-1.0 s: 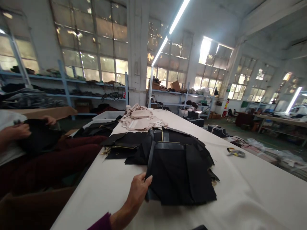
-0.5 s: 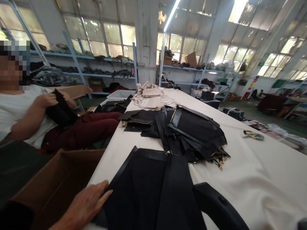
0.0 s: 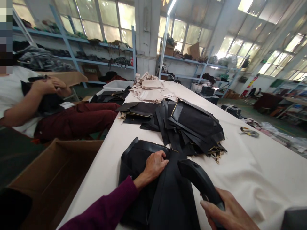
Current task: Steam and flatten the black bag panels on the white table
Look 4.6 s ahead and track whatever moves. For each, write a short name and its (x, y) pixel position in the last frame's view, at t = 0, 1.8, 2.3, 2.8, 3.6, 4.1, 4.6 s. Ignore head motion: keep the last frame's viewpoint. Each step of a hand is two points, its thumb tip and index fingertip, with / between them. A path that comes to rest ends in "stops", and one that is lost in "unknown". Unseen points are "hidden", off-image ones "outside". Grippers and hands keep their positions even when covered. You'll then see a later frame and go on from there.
black handheld steamer nozzle with hose: hidden hidden hidden (181, 177) (162, 169) (165, 169) (224, 212)
black bag panel with gold zipper: (156, 188) hidden hidden (145, 204) (143, 210) (150, 212) (167, 207)

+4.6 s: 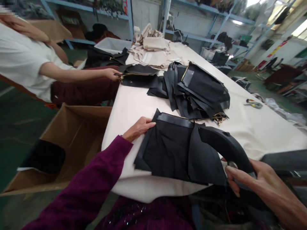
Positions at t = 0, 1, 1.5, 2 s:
black handheld steamer nozzle with hose: (228, 148) (220, 203) (222, 214) (246, 219)
right hand: (230, 170)/(244, 196) outside/(220, 218) outside/(223, 219) outside

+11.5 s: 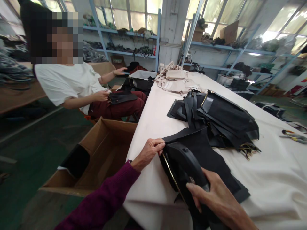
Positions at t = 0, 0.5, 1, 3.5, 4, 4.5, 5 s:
black handheld steamer nozzle with hose: (189, 165) (258, 179) outside (186, 172) (179, 146) (189, 132) (228, 137)
black bag panel with gold zipper: (204, 163) (185, 167) (175, 163) (181, 144) (181, 143) (176, 157) (176, 161)
left hand: (165, 144)/(163, 152) (158, 140)/(158, 144) (206, 214)/(211, 198) (159, 141)/(151, 143) (158, 140)/(152, 143) (159, 142)/(155, 148) (158, 143)/(154, 149)
right hand: (187, 182)/(192, 188) (253, 204)/outside outside (185, 193)/(190, 195) (175, 157)/(180, 162) (186, 134)/(190, 142) (225, 143)/(229, 155)

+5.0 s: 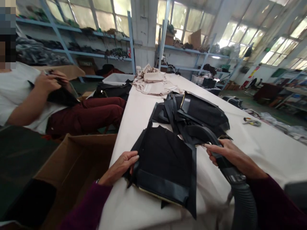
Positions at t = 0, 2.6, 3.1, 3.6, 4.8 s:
black handheld steamer nozzle with hose: (207, 137) hidden hidden (215, 219) (203, 179)
black bag panel with gold zipper: (166, 166) (152, 98) stops
black bag panel with gold zipper: (204, 110) (212, 112) (207, 146) (203, 156) (200, 161)
left hand: (141, 157)/(137, 164) (194, 109)/(191, 112) (185, 157)/(180, 160) (180, 169)/(174, 177) (166, 140)/(170, 141)

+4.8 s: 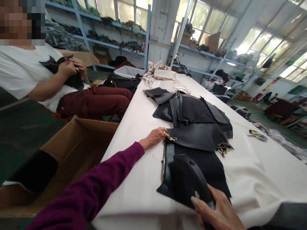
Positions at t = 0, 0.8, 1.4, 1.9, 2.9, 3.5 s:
black handheld steamer nozzle with hose: (196, 178) (193, 157) (196, 152) (207, 170) (191, 149) (182, 161)
black bag panel with gold zipper: (196, 163) (190, 167) (190, 168) (192, 172) (188, 174) (190, 176)
left hand: (166, 136)/(169, 138) (163, 137)/(167, 140) (166, 138)/(169, 141) (166, 139)/(166, 141) (161, 142)/(162, 141) (164, 142)/(164, 145)
right hand: (192, 194)/(197, 202) (189, 167)/(194, 177) (190, 164)/(197, 177) (199, 183)/(207, 198) (187, 159)/(195, 169) (180, 176)/(184, 180)

